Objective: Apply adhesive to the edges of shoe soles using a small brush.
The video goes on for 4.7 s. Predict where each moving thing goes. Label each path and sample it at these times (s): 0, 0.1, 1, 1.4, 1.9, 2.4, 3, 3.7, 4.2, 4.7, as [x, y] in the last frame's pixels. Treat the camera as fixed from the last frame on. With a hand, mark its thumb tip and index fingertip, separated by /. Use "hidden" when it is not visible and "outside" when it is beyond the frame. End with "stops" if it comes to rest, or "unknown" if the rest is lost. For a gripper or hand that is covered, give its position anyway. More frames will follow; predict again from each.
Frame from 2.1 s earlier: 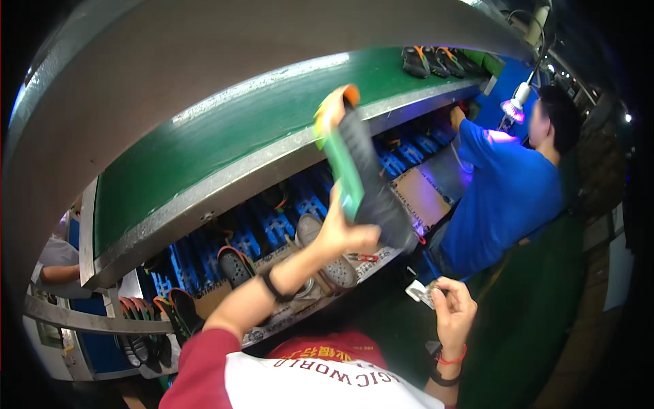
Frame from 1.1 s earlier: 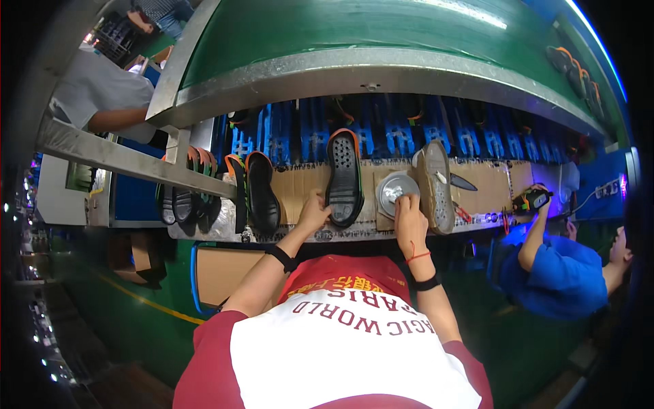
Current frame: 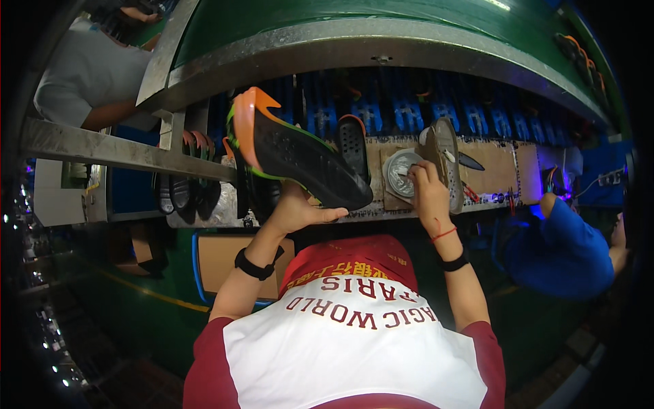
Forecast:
small white-tipped adhesive brush: [408, 170] [407, 171] [403, 206] [410, 201] [416, 198] [417, 197] [405, 209] [403, 220] [404, 219] [436, 200]
black, orange and green shoe sole: [296, 155] [287, 165] [279, 245] [279, 257] [278, 268] [277, 281] [312, 282] [324, 282] [334, 278] [312, 188]
left hand: [342, 214]/[328, 158] [342, 222]/[334, 167] [347, 170]/[336, 147] [346, 164]/[342, 153] [307, 155]/[350, 155] [330, 178]/[358, 158] [357, 200]/[361, 174] [361, 212]/[359, 175] [370, 210]/[361, 177] [371, 207]/[343, 141]
right hand: [415, 178]/[414, 173] [420, 179]/[418, 173] [421, 213]/[421, 205] [426, 209]/[428, 201] [432, 208]/[435, 198] [436, 205]/[436, 197] [427, 208]/[425, 200] [423, 215]/[422, 209] [425, 216]/[423, 210] [454, 197]/[447, 189]

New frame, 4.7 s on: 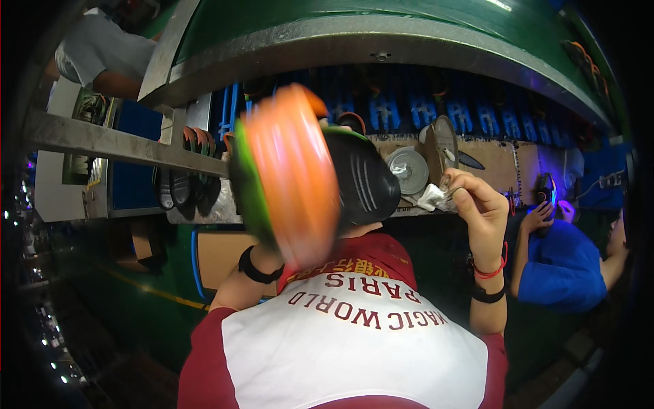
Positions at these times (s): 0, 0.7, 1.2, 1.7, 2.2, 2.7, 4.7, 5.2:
small white-tipped adhesive brush: [436, 196] [412, 181] [407, 187] [408, 178] [407, 179] [420, 189] [497, 236] [400, 193]
black, orange and green shoe sole: [312, 179] [360, 139] [360, 140] [364, 141] [363, 143] [353, 144] [552, 25] [552, 25]
left hand: [372, 203]/[343, 136] [378, 238]/[352, 134] [378, 233]/[349, 133] [379, 236]/[354, 138] [378, 237]/[354, 139] [361, 223]/[358, 147] [516, 86]/[527, 103] [251, 185]/[228, 174]
right hand: [454, 194]/[448, 186] [431, 185]/[435, 178] [426, 189]/[430, 182] [428, 182]/[430, 174] [427, 182]/[430, 174] [444, 188]/[444, 179] [505, 243]/[509, 241] [408, 200]/[411, 196]

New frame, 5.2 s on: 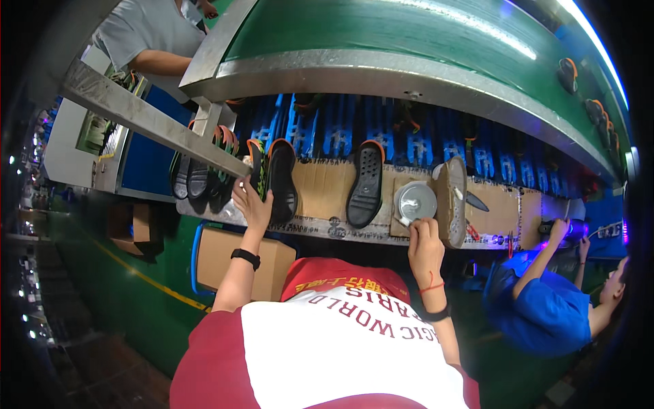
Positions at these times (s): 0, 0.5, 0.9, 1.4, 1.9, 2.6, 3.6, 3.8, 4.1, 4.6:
small white-tipped adhesive brush: [408, 222] [417, 213] [412, 207] [414, 205] [402, 230] [406, 226] [408, 236] [407, 231] [408, 225] [411, 216]
black, orange and green shoe sole: [256, 170] [252, 172] [303, 178] [326, 179] [333, 155] [353, 143] [374, 150] [377, 150] stops
left hand: [267, 192]/[247, 177] [240, 194]/[239, 182] [249, 199]/[313, 190] [312, 236]/[341, 188] [344, 254]/[354, 202] [362, 259]/[374, 225] [366, 260]/[379, 219] [365, 265]/[381, 191] [368, 265]/[361, 154] [370, 265]/[366, 159]
right hand: [414, 229]/[417, 226] [420, 212]/[424, 212] [416, 210]/[420, 208] [419, 211]/[421, 207] [422, 232]/[422, 227] [424, 229]/[423, 220] [427, 233]/[426, 227] [426, 232]/[426, 223] [424, 230]/[427, 222] [427, 224]/[431, 216]

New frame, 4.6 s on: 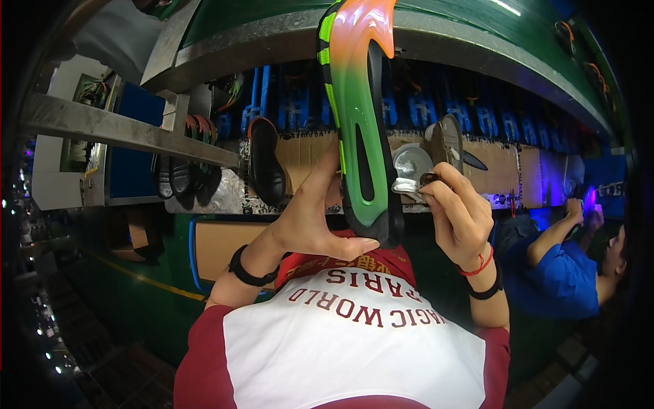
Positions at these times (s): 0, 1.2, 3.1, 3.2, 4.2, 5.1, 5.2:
small white-tipped adhesive brush: [410, 187] [418, 191] [399, 214] [399, 215] [401, 210] [506, 203] [511, 211]
black, orange and green shoe sole: [363, 123] [344, 125] [344, 263] [344, 263] [348, 264] [394, 125] [415, 127]
left hand: [368, 248]/[350, 128] [361, 245]/[356, 146] [363, 207]/[366, 165] [364, 208]/[370, 166] [367, 195]/[370, 180] [421, 217]/[416, 123] [436, 218]/[437, 127]
right hand: [428, 195]/[432, 186] [440, 195]/[445, 186] [424, 210]/[422, 202] [424, 210]/[422, 202] [425, 206]/[424, 198] [519, 207]/[518, 196] [524, 217]/[523, 206]

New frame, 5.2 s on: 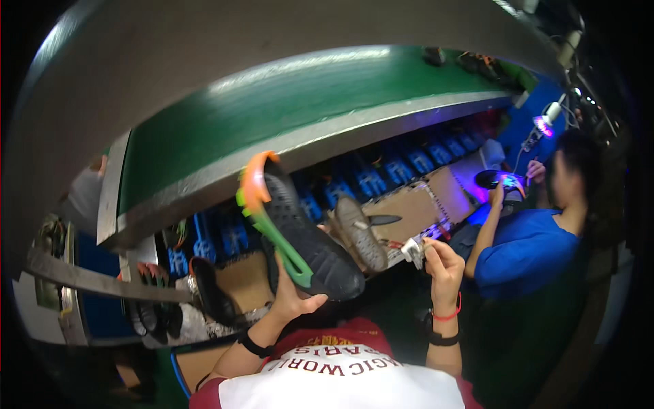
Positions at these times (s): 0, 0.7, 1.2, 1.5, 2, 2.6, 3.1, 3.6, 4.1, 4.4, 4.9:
small white-tipped adhesive brush: [414, 251] [404, 273] [327, 262] [334, 260] [332, 258] [312, 276] [307, 295] [311, 281] [306, 278] [301, 283] [304, 293]
black, orange and green shoe sole: [298, 230] [420, 64] stops
black, orange and green shoe sole: [244, 249] [244, 249] [276, 264] [254, 281] [232, 280] [197, 296] [196, 326] [193, 330] [193, 334] [191, 333] [198, 331]
left hand: [326, 297]/[304, 228] [333, 236]/[303, 212] [279, 286]/[267, 277] [252, 285]/[277, 282] [272, 309]/[254, 277] [277, 324]/[260, 284] [223, 274]/[249, 266] [223, 272]/[250, 267] [230, 278]/[252, 267] [266, 281]/[246, 263] [274, 286]/[236, 275]
right hand: [428, 248]/[424, 239] [417, 269]/[414, 263] [329, 265]/[331, 262] [336, 261]/[339, 258] [335, 259]/[336, 255] [327, 276]/[322, 272] [326, 297]/[319, 292] [327, 282]/[322, 277] [325, 280]/[318, 274] [319, 279]/[312, 274] [320, 284]/[315, 279]

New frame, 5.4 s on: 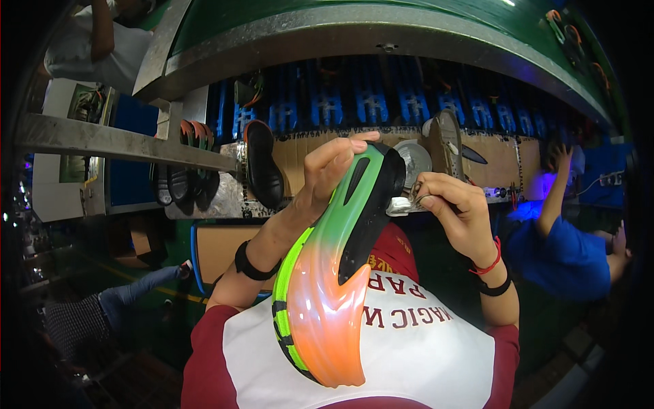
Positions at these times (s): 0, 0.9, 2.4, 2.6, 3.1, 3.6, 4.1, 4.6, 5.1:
small white-tipped adhesive brush: [404, 204] [412, 190] [413, 164] [409, 172] [409, 179] [462, 179] [425, 204] [461, 205] [530, 219]
black, orange and green shoe sole: [335, 256] [341, 251] [374, 126] [372, 125] [372, 126] [339, 146] [351, 147] [427, 145] [535, 152]
left hand: [373, 185]/[349, 149] [374, 173]/[363, 143] [381, 232]/[352, 120] [381, 230]/[351, 120] [381, 228]/[350, 119] [285, 206]/[369, 136] [279, 179]/[390, 136] [383, 209]/[440, 141] [526, 179]/[533, 155]
right hand: [426, 200]/[423, 193] [431, 191]/[428, 185] [434, 170]/[437, 161] [429, 175]/[434, 166] [430, 181]/[432, 171] [483, 180]/[481, 171] [448, 206]/[448, 180] [472, 208]/[468, 182] [537, 227]/[547, 214]

